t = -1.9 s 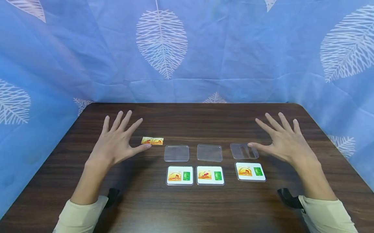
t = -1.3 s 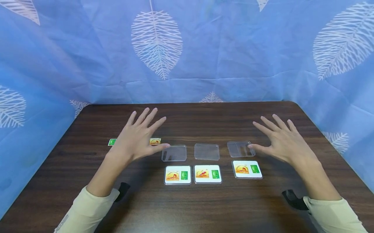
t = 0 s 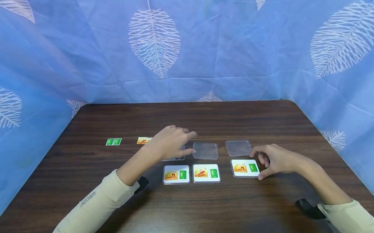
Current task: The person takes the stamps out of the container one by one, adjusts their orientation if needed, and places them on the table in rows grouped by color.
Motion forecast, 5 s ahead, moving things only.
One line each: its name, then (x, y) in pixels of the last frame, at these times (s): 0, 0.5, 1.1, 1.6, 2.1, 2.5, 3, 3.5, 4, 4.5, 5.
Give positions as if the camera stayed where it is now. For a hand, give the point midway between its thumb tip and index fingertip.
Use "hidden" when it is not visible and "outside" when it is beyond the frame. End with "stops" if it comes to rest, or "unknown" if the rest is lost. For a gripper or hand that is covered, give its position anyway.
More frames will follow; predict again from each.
left hand: (200, 144) (213, 147) (235, 158) (243, 163) (247, 164) (247, 167) (246, 167) (243, 169) (242, 168) (242, 166) (240, 166)

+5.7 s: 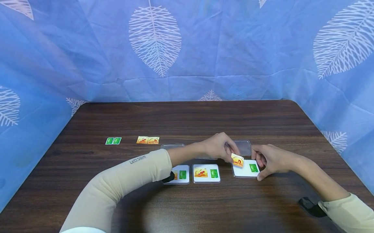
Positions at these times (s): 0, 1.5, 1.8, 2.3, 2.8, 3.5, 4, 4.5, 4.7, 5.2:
orange and yellow stamp: (237, 161) (202, 144) (197, 142) (190, 141) (178, 136) (167, 137) (166, 140) stops
left hand: (239, 159) (204, 144) (198, 142) (191, 140) (180, 135) (170, 137) (168, 139) stops

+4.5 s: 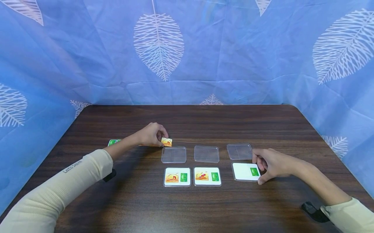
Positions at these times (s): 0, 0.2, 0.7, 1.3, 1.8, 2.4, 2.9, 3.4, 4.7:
left hand: (169, 142) (169, 142) (170, 143) (172, 138) (190, 142) (210, 154) (218, 158) (230, 163) (251, 167)

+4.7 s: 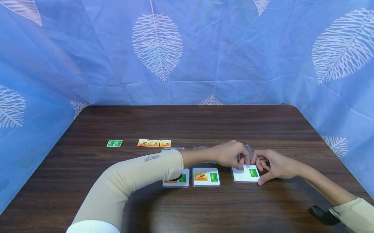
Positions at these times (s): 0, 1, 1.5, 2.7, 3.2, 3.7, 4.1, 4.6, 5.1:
small green stamp: (254, 173) (254, 173) (255, 173) (255, 174) (251, 170) (237, 165) (227, 159) (217, 155) (206, 153)
left hand: (250, 168) (258, 172) (258, 173) (259, 174) (256, 170) (242, 166) (232, 158) (222, 155) (211, 153)

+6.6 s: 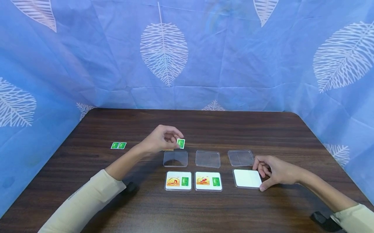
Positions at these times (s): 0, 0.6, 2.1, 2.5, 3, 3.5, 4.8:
small green stamp: (181, 144) (169, 142) (139, 139) (129, 141) (121, 142) (115, 143) (109, 145)
left hand: (185, 143) (172, 141) (141, 139) (132, 141) (124, 141) (119, 141) (113, 143)

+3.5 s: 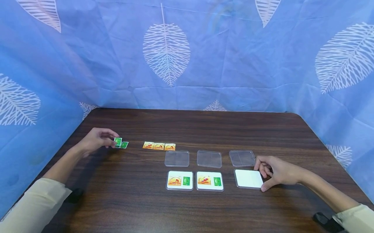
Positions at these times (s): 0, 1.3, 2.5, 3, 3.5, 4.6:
small green stamp: (117, 142) (111, 144) stops
left hand: (121, 140) (115, 143) (115, 142) (116, 139) (128, 141) (167, 152)
right hand: (263, 179) (263, 179) (263, 179) (263, 179) (263, 178) (228, 181)

